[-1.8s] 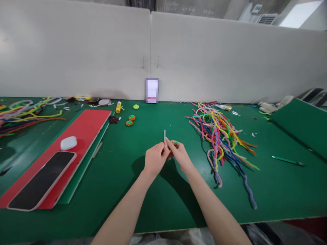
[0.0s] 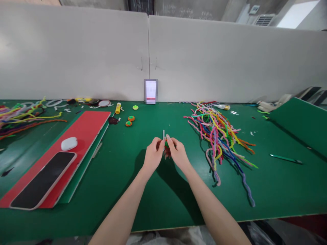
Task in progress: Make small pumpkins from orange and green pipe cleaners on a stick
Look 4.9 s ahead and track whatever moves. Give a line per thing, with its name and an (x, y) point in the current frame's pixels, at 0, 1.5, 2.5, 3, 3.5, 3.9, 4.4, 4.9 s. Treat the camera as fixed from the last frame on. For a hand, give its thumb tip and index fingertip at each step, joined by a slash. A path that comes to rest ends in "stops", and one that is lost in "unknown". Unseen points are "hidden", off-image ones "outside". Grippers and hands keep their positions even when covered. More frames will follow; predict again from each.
left hand: (164, 141)/(163, 148) (166, 145)/(168, 148) (164, 147)/(165, 150) (165, 149)/(167, 149) (164, 142)/(166, 149) (164, 144)/(164, 150) (159, 138)/(159, 147) (164, 140)/(160, 147)

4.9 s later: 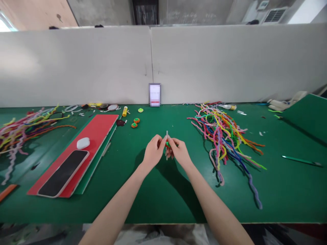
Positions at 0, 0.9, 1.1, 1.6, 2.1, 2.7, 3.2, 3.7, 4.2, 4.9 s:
orange and green pipe cleaner pumpkin: (168, 144) (168, 147) (168, 147) (170, 151) (168, 156) (169, 154) (167, 147) (173, 142) (172, 140) (169, 142)
left hand: (165, 139)/(162, 146) (167, 141)/(160, 148) (166, 141)/(161, 148) (170, 156)/(163, 153) (166, 152)/(161, 152) (165, 153)/(161, 152) (167, 147)/(163, 146) (172, 139)/(172, 147) (172, 136)/(169, 146) (168, 137)/(166, 146)
right hand: (168, 137)/(165, 144) (167, 139)/(166, 144) (168, 139)/(166, 145) (166, 147)/(169, 157) (166, 152)/(167, 158) (164, 148)/(166, 155) (167, 139)/(163, 142) (175, 138)/(172, 135) (174, 136)/(170, 138) (172, 137)/(166, 140)

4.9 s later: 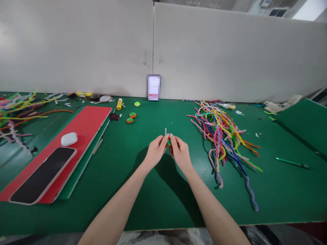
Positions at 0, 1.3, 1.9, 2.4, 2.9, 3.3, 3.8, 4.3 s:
left hand: (168, 137)/(165, 147) (167, 135)/(170, 140) (168, 136)/(165, 144) (166, 139)/(166, 145) (167, 142)/(167, 146) (167, 141)/(167, 146) (170, 144)/(170, 144) (170, 145)/(168, 147)

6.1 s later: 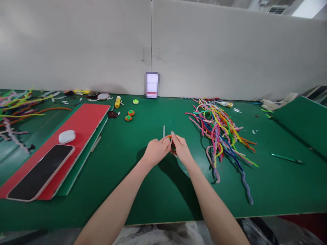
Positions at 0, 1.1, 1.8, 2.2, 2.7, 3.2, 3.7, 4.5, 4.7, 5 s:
orange and green pipe cleaner pumpkin: (171, 140) (166, 140) (166, 143) (165, 143) (163, 141) (170, 135) (164, 136) (164, 140) (165, 144) (160, 144)
left hand: (168, 142)/(166, 145) (163, 134)/(164, 142) (165, 134)/(164, 143) (165, 134)/(166, 142) (161, 134)/(162, 142) (167, 138)/(165, 132) (163, 132)/(163, 133) (163, 140)/(164, 143) (164, 143)/(165, 145) (161, 145)/(163, 149)
right hand: (171, 133)/(166, 141) (169, 135)/(164, 132) (168, 136)/(163, 135) (167, 137)/(163, 135) (166, 136)/(164, 137) (172, 131)/(169, 134) (168, 133)/(166, 140) (166, 136)/(164, 146) (167, 137)/(162, 148) (160, 142)/(163, 150)

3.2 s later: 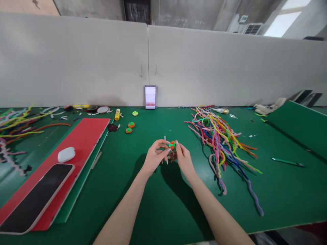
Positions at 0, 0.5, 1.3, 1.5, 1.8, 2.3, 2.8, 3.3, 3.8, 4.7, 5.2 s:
orange and green pipe cleaner pumpkin: (172, 146) (167, 148) (167, 153) (169, 157) (164, 157) (170, 153) (170, 153) (172, 150) (168, 151) (172, 151) (172, 151)
left hand: (170, 150)/(167, 143) (166, 145)/(166, 145) (167, 153)/(168, 156) (167, 156)/(169, 158) (165, 158)/(167, 162) (165, 149)/(165, 150) (168, 151)/(170, 155) (166, 150)/(169, 152) (166, 148)/(165, 155) (169, 152)/(168, 157) (170, 154)/(169, 157)
right hand: (175, 143)/(171, 145) (170, 145)/(169, 152) (170, 149)/(167, 159) (170, 149)/(166, 161) (164, 155)/(166, 163) (171, 146)/(168, 155) (170, 146)/(169, 153) (168, 147)/(169, 151) (169, 147)/(166, 151) (173, 145)/(171, 155) (175, 145)/(172, 155)

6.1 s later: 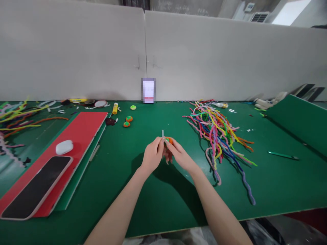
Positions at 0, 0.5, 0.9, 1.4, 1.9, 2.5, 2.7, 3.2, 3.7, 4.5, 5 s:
orange and green pipe cleaner pumpkin: (168, 142) (166, 142) (169, 145) (167, 143) (167, 143) (167, 143) (167, 143) (168, 143) (172, 156) (162, 172) (166, 190)
left hand: (163, 141)/(164, 149) (163, 142)/(164, 148) (166, 146)/(165, 150) (165, 145)/(164, 148) (165, 145)/(167, 145) (166, 142)/(165, 151) (165, 142)/(165, 151) (162, 138)/(161, 146) (172, 153)/(168, 153) (158, 172)/(157, 170) (161, 188)/(159, 183)
right hand: (167, 142)/(162, 143) (167, 140)/(162, 143) (170, 136)/(168, 146) (168, 138)/(167, 146) (168, 138)/(163, 143) (168, 141)/(164, 138) (168, 141)/(164, 138) (168, 139)/(165, 143) (169, 153)/(173, 155) (160, 172)/(164, 171) (160, 185)/(164, 189)

